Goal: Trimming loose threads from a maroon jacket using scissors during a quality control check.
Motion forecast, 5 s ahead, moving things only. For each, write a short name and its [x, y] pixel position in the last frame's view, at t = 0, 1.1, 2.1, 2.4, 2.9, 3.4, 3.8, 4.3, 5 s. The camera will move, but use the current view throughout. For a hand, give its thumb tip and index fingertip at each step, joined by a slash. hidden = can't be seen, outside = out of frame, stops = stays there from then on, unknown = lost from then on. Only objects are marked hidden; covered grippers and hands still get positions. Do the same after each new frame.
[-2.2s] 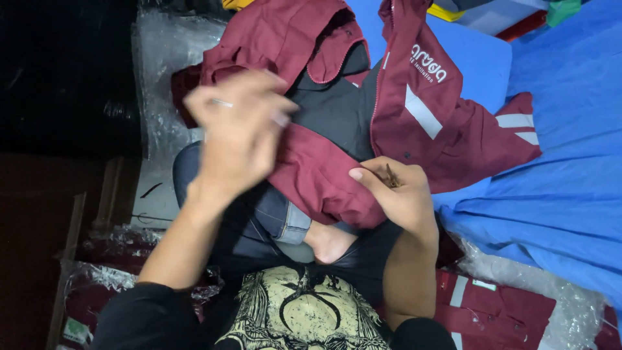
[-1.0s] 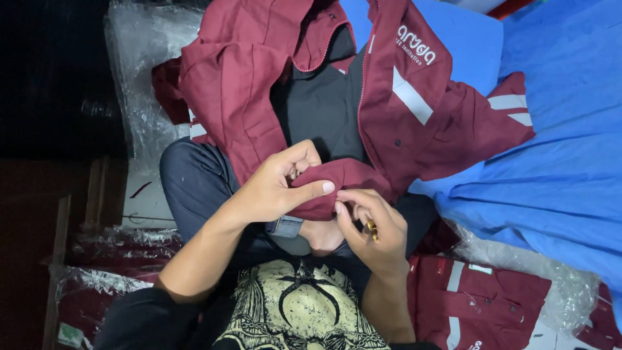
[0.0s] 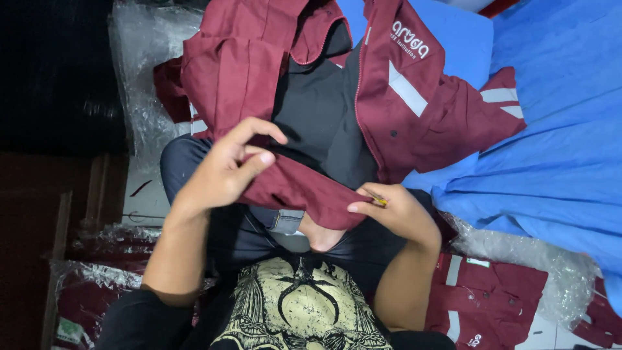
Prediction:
maroon jacket with black lining: [330, 107] [317, 118] [320, 114] [319, 111] [317, 101] [316, 97] [317, 100] [315, 104] [314, 118]
yellow thread snips: [377, 199] [411, 208] [422, 203] [380, 186] [369, 180] [371, 181] [366, 191] [393, 179] [416, 182]
left hand: [270, 153]/[280, 134] [248, 170]/[232, 181] [250, 161]/[251, 176] [296, 178]/[304, 159] [280, 150]/[274, 163] [265, 149]/[258, 167] [283, 160]/[276, 179] [279, 160]/[260, 179] [315, 252]/[296, 240]
right hand: [352, 206]/[361, 207] [377, 198]/[382, 208] [394, 197]/[388, 201] [351, 187]/[353, 192] [336, 203]/[329, 158] [336, 164]/[351, 156] [330, 169]/[351, 159] [360, 179]/[359, 182] [391, 163]/[380, 174]

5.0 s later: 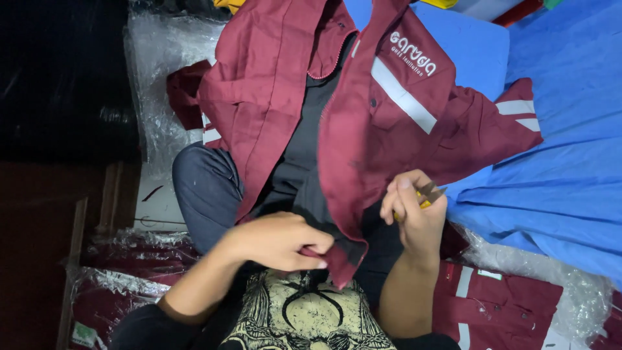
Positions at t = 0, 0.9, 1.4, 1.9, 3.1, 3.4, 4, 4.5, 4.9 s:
maroon jacket with black lining: [326, 131] [329, 135] [337, 154] [337, 150] [318, 180] [331, 176] [345, 167] [331, 176] [330, 181]
yellow thread snips: [428, 197] [391, 187] [493, 225] [450, 92] [541, 128] [531, 116] [529, 140] [499, 151] [444, 174]
left hand: [325, 266]/[306, 253] [242, 142]/[251, 133] [144, 182]/[133, 147] [332, 108]/[324, 66] [174, 121]/[175, 130] [211, 100]/[203, 88] [255, 81]/[225, 107] [204, 87]/[195, 121] [310, 110]/[317, 105]
right hand: [403, 177]/[391, 188] [365, 177]/[373, 168] [473, 197]/[483, 186] [436, 76]/[455, 46] [505, 102]/[516, 100] [501, 97]/[511, 99] [506, 117]/[504, 131] [468, 133]/[473, 137] [414, 156]/[419, 150]

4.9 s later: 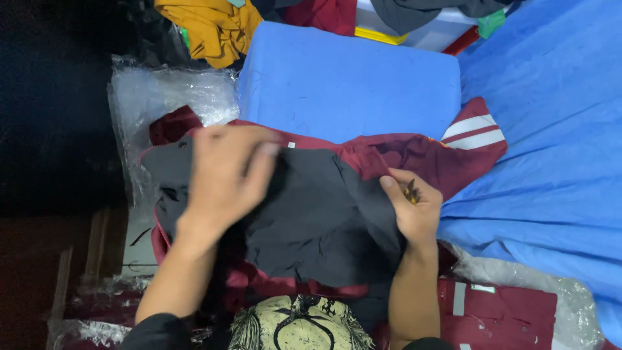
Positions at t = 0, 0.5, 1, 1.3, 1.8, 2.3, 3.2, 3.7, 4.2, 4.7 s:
yellow thread snips: [412, 192] [431, 191] [433, 188] [425, 172] [371, 176] [385, 183] [389, 146] [385, 166] [373, 170] [368, 168]
left hand: [272, 147]/[278, 142] [349, 179]/[344, 155] [341, 155]/[337, 157] [340, 148]/[332, 149] [341, 148]/[337, 150] [342, 151]/[352, 146] [347, 161]/[346, 158] [344, 157]/[343, 157] [342, 164]/[342, 170] [338, 154]/[342, 166]
right hand: [383, 179]/[387, 172] [411, 170]/[413, 169] [411, 159]/[412, 162] [408, 149]/[414, 141] [353, 159]/[351, 141] [356, 165]/[356, 164] [389, 151]/[378, 135] [376, 164]/[385, 144] [367, 158]/[365, 157] [362, 163]/[353, 162]

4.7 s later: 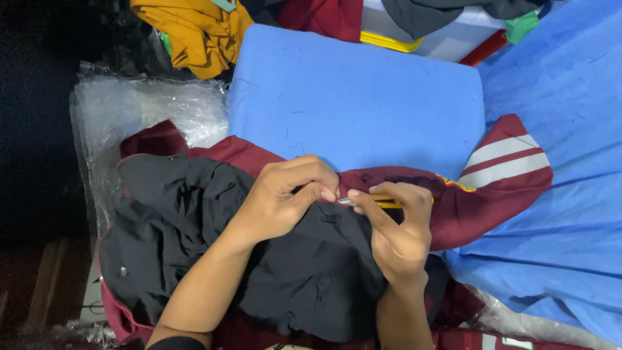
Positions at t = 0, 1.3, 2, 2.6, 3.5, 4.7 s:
maroon jacket with black lining: [292, 243] [296, 245] [305, 247] [300, 248] [297, 247] [293, 243]
yellow thread snips: [374, 201] [408, 198] [451, 225] [437, 225] [386, 258] [395, 213]
left hand: [334, 183]/[340, 199] [299, 144]/[311, 129] [334, 176]/[323, 193] [328, 183]/[308, 201] [339, 219]/[337, 212] [335, 201]/[336, 197]
right hand: [366, 193]/[354, 192] [385, 201]/[404, 164] [413, 190]/[404, 202] [407, 192]/[403, 196] [359, 207]/[359, 206] [387, 222]/[394, 175]

